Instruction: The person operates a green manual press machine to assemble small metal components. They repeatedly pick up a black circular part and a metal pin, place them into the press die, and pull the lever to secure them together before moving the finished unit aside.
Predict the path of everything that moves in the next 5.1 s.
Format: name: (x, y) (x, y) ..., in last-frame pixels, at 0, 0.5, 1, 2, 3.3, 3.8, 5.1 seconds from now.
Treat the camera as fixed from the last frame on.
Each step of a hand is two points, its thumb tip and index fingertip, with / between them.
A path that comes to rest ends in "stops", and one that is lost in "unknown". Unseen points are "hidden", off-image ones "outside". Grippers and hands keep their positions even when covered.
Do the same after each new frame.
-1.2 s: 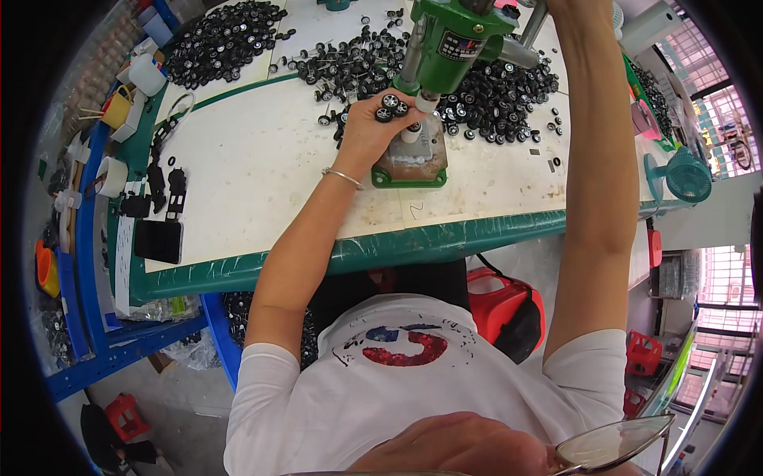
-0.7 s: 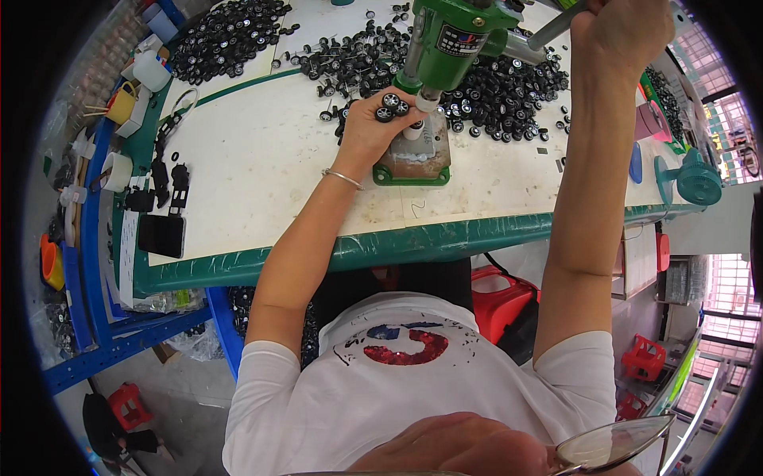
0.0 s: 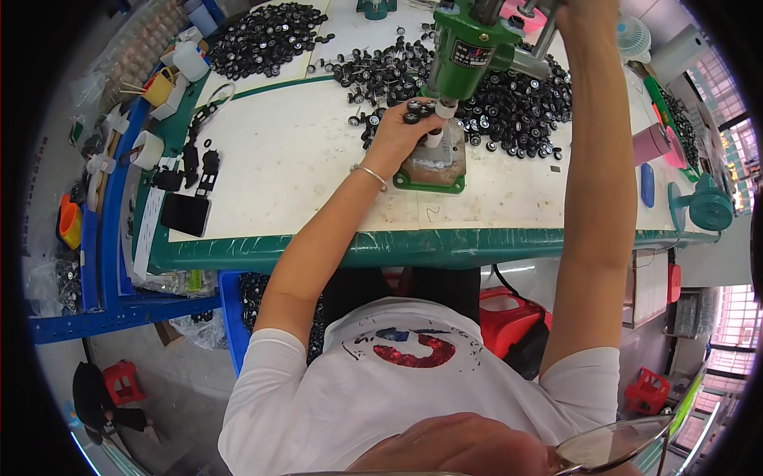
metal press lever with red knob: (547, 32) (548, 29) (548, 29) (548, 29) (629, 48) (551, 19) (548, 23)
bunch of black wheels with metal pins: (418, 112) (337, 115) (333, 116) (418, 110) (414, 117) (374, 101) (366, 114)
small black wheel: hidden hidden (471, 130) (438, 133) hidden hidden hidden
left hand: (441, 119)/(440, 109) (354, 124)/(348, 114) (348, 103)/(353, 100) (447, 125)/(439, 114) (445, 129)/(440, 115) (399, 97)/(397, 96) (380, 110)/(384, 101)
right hand: outside (534, 62)/(528, 59) (478, 140)/(477, 133) (542, 53)/(523, 47) (635, 18)/(622, 47) outside (462, 140)/(461, 123)

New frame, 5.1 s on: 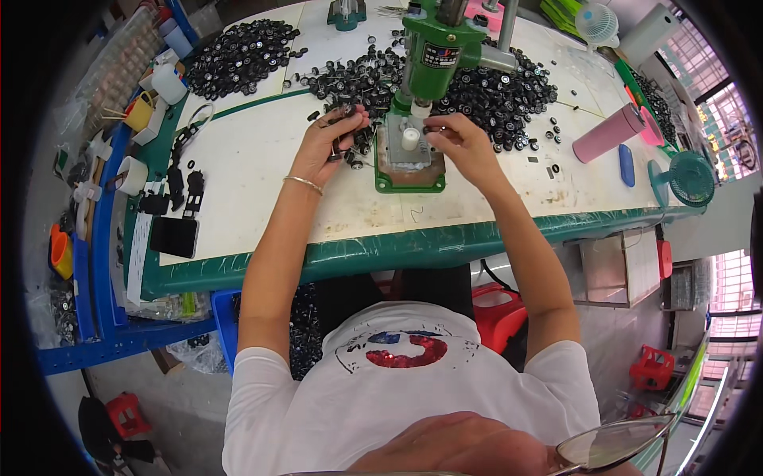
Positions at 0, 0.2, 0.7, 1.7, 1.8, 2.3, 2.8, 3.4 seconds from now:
metal press lever with red knob: (509, 21) (509, 21) (509, 21) (515, 34) (516, 33) (571, 36) (514, 20) (508, 26)
bunch of black wheels with metal pins: (342, 125) (357, 121) (381, 118) (386, 115) (386, 114) (383, 120) (385, 113) (217, 301)
small black wheel: (427, 129) (413, 133) (413, 136) (412, 136) (413, 136) (411, 139) hidden hidden
left hand: (355, 119)/(358, 110) (374, 121)/(371, 118) (414, 132)/(404, 123) (418, 129)/(412, 118) (417, 129)/(412, 117) (417, 132)/(411, 122) (408, 118)/(401, 112) (234, 320)/(230, 299)
right hand: (437, 141)/(435, 125) (413, 142)/(410, 129) (469, 106)/(466, 92) outside outside (605, 19)/(584, 34) outside (525, 41)/(512, 41)

